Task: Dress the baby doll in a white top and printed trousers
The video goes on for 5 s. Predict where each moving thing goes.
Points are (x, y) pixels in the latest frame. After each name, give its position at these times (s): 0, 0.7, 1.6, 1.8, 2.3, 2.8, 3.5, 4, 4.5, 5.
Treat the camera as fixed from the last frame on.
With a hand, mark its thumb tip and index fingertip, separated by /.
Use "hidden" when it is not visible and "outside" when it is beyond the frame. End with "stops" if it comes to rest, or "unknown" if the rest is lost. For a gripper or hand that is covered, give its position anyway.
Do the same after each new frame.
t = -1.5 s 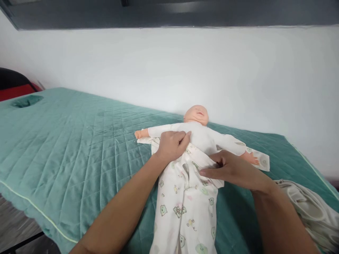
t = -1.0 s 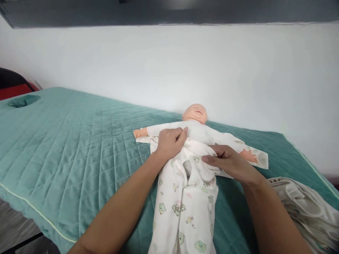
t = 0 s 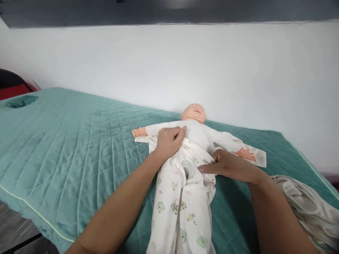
baby doll with white cloth body: (193, 135) (191, 132) (186, 138) (191, 138) stops
white trousers with green animal print: (183, 198) (185, 189) (186, 203) (185, 205) (182, 210) (186, 201) (185, 196) (185, 198) stops
left hand: (185, 127)/(173, 139) (182, 118)/(175, 131) (172, 152)/(167, 162) (172, 150)/(170, 158) (170, 149)/(165, 161) (179, 165)/(177, 150) (179, 157)/(175, 150) (180, 159)/(175, 152) (182, 160)/(174, 158) (181, 160)/(173, 160)

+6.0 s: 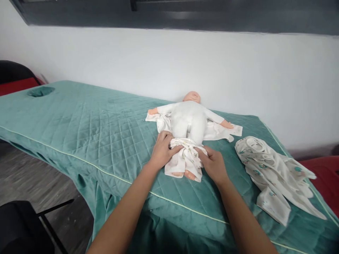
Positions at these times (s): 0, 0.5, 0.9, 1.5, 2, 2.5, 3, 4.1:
white trousers with green animal print: (185, 159) (187, 161) (187, 161) (186, 160) (186, 186) (181, 207) (206, 216) hidden
left hand: (182, 145)/(176, 142) (181, 160)/(176, 158) (184, 184)/(179, 149) (183, 173)/(182, 154) (172, 185)/(181, 176) (164, 232)/(173, 211) unknown
right hand: (197, 147)/(201, 156) (198, 148)/(199, 151) (197, 151)/(198, 153) (189, 177)/(194, 162) (207, 198)/(199, 184) (235, 215)/(218, 198) unknown

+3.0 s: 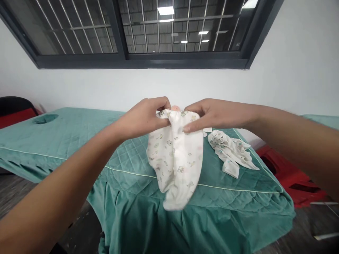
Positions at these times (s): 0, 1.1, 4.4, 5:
white trousers with green animal print: (176, 155) (180, 158) (147, 145) (167, 141)
white baby top with faint print: (207, 131) (207, 131) (171, 130) (156, 126)
left hand: (171, 121)/(169, 117) (155, 108)/(141, 119) (134, 125)/(132, 129) (168, 135)/(170, 134)
right hand: (185, 133)/(188, 127) (209, 118)/(210, 123) (162, 118)/(168, 122) (171, 125)/(167, 128)

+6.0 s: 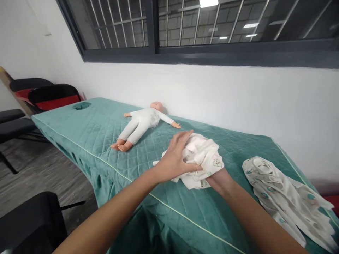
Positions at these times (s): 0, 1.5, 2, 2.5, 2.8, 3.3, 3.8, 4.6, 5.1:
white trousers with green animal print: (200, 161) (11, 246) outside outside (30, 234) stops
white baby top with faint print: (200, 161) (5, 252) outside outside (29, 235) stops
white baby top with teal print: (273, 189) (273, 189) (273, 189) (273, 189) (273, 189) (268, 189) (180, 152) (178, 158) (177, 154)
white trousers with teal print: (307, 210) (307, 210) (307, 210) (307, 210) (307, 210) (297, 210) (194, 154) (189, 161) (188, 155)
left hand: (203, 169)/(195, 132) (24, 227)/(26, 223) unknown
right hand: (200, 146)/(190, 142) (182, 166)/(181, 163) (181, 166)/(180, 164) (182, 168)/(181, 167) (201, 188)/(199, 183) (266, 186)/(283, 184) (194, 154)/(193, 151) (183, 160)/(183, 142) (183, 156)/(183, 147)

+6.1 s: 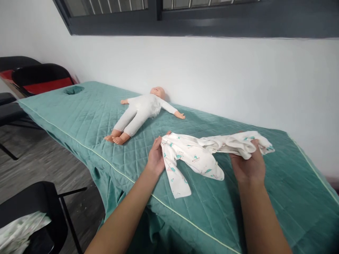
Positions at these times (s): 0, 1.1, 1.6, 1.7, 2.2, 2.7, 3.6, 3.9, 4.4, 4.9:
white baby top with teal print: (188, 157) (184, 161) (184, 161) (184, 161) (184, 161) (184, 162) (186, 180) (208, 193) (252, 180) (253, 188)
white trousers with teal print: (244, 143) (256, 180) (328, 226) (328, 228) (332, 236) (328, 231) (338, 236) stops
left hand: (163, 136)/(168, 135) (171, 142)/(170, 139) (171, 142)/(170, 139) (171, 142)/(170, 139) (172, 142)/(171, 138) (172, 143)/(171, 139) (237, 151)/(212, 151) (261, 163)/(247, 164) (199, 132)/(209, 129) (197, 128)/(192, 129)
right hand: (253, 137)/(246, 132) (252, 185)/(258, 166) (317, 217)/(324, 213) unknown

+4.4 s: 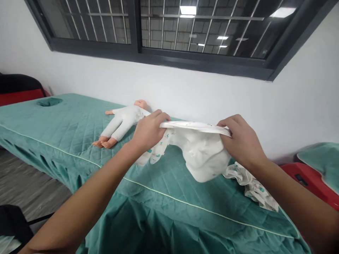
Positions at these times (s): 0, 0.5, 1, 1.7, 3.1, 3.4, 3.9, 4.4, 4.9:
white baby top with teal print: (193, 147) (199, 155) (184, 160) (183, 161) (184, 149) stops
left hand: (167, 126)/(172, 123) (167, 125)/(165, 126) (177, 154)/(180, 152) (177, 150)/(177, 146) (175, 136)/(173, 132) (175, 135)/(173, 134) (175, 135)/(173, 132) (174, 135)/(173, 135) (174, 137)/(175, 136)
right hand: (224, 132)/(216, 129) (237, 134)/(229, 132) (184, 152)/(184, 146) (186, 148)/(192, 144) (189, 140)/(193, 137) (189, 141)/(193, 138) (189, 141)/(195, 136) (181, 140)/(184, 135) (177, 137)/(182, 132)

